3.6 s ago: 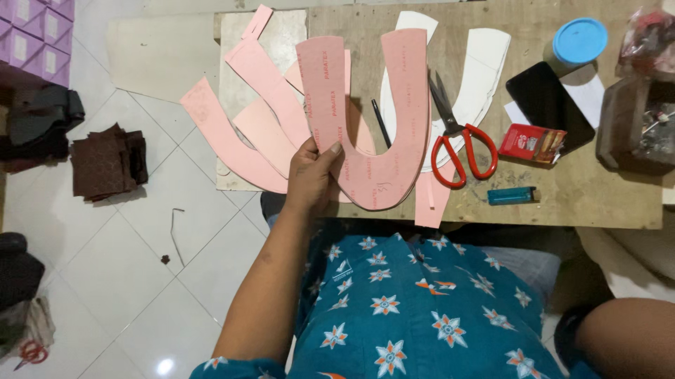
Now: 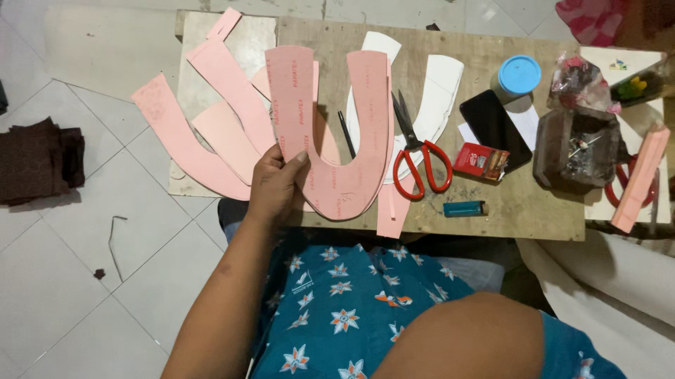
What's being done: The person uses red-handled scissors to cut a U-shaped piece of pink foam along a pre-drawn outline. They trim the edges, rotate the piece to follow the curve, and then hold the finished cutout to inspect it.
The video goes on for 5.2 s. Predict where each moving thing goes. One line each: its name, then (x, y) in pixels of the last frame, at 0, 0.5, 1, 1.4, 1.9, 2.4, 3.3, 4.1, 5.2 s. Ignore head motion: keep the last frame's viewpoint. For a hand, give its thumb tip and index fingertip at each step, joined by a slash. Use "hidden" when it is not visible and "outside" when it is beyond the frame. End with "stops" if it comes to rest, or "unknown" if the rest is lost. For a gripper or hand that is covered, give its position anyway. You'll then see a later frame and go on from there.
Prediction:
pink U-shaped foam cutout: (340, 189) (338, 189) (342, 188) (343, 187) (342, 187) (346, 187) (345, 175) (347, 178) (349, 183)
left hand: (304, 152)/(307, 140) (301, 154)/(305, 143) (307, 149)/(311, 137) (306, 144)/(312, 130) (302, 144)/(308, 134) (309, 157)/(314, 149) (314, 155)/(314, 142) (310, 151)/(320, 145) (312, 157)/(318, 151)

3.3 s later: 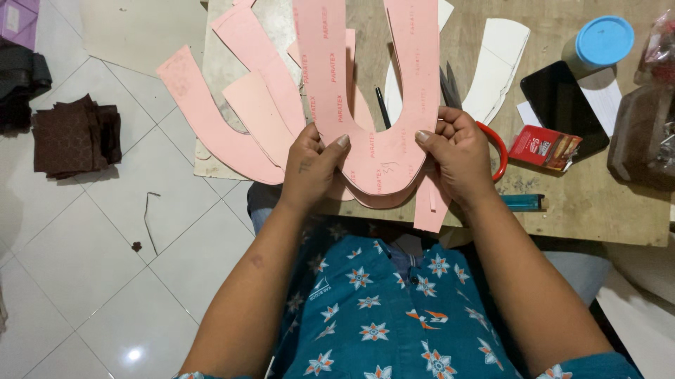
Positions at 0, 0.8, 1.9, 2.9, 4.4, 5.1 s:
pink U-shaped foam cutout: (378, 159) (380, 162) (382, 168) (385, 179) (382, 198) (382, 200)
right hand: (420, 126)/(427, 106) (424, 130)/(426, 121) (430, 130)/(429, 121) (437, 116)/(433, 117) (447, 111)/(432, 104) (448, 113)/(430, 110)

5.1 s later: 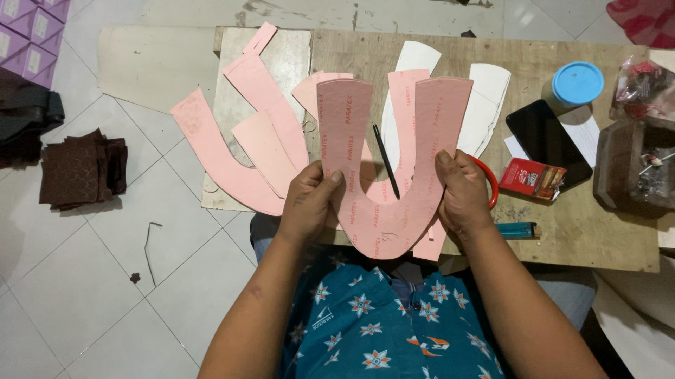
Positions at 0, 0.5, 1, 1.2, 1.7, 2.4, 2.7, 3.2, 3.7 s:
pink U-shaped foam cutout: (382, 228) (384, 229) (382, 225) (379, 219) (378, 198) (379, 198) (379, 198) (377, 201) (373, 191)
left hand: (340, 169)/(350, 162) (341, 172)/(349, 163) (337, 164)/(345, 157) (332, 163)/(340, 153) (348, 172)/(353, 163) (349, 174)/(352, 164) (350, 174)/(353, 164) (349, 173)/(352, 163) (345, 162)/(347, 150)
right hand: (441, 146)/(424, 143) (441, 146)/(425, 142) (439, 146)/(426, 145) (424, 158)/(422, 151) (425, 156)/(423, 149) (423, 157)/(420, 152) (424, 157)/(419, 151) (420, 158)/(417, 152) (405, 156)/(405, 147)

